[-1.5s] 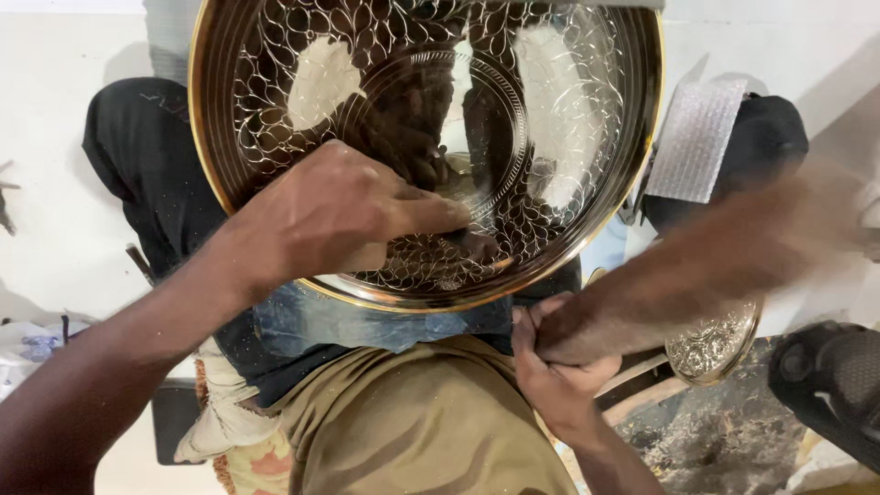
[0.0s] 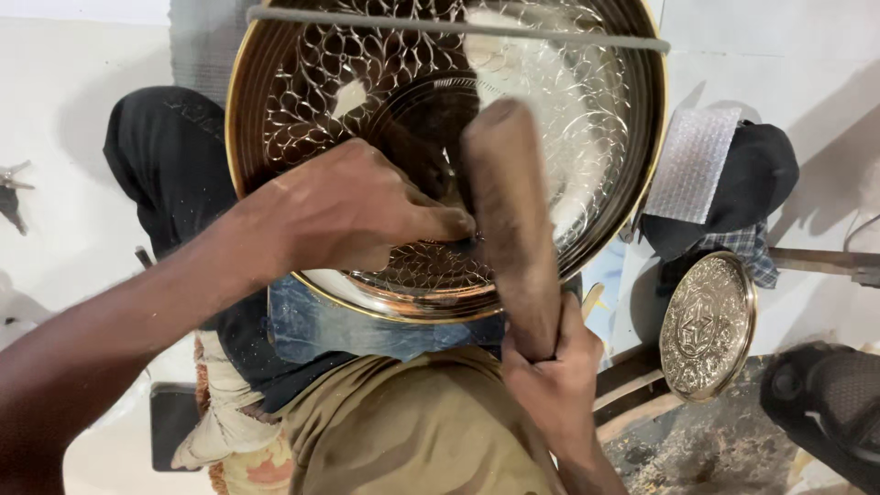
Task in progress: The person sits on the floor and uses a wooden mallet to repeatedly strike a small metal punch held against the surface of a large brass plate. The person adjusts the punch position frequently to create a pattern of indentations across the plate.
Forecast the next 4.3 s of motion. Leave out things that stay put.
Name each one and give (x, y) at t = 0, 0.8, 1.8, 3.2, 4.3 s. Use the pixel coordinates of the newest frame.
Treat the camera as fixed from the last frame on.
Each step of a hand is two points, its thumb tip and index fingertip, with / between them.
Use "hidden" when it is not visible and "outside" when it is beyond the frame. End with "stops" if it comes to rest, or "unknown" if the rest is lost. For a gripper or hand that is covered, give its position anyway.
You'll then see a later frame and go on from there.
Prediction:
wooden mallet: (516, 227) (603, 248) (641, 299) (623, 289) (519, 251)
small metal punch: (467, 245) (459, 250) (450, 251) (440, 244) (433, 246)
left hand: (432, 209)/(495, 223) (412, 215)/(473, 235) (400, 215)/(470, 226) (390, 206)/(452, 219) (363, 203)/(433, 220)
right hand: (510, 335)/(528, 316) (509, 325)/(527, 332) (505, 330)/(527, 326) (495, 328)/(506, 341) (488, 333)/(521, 308)

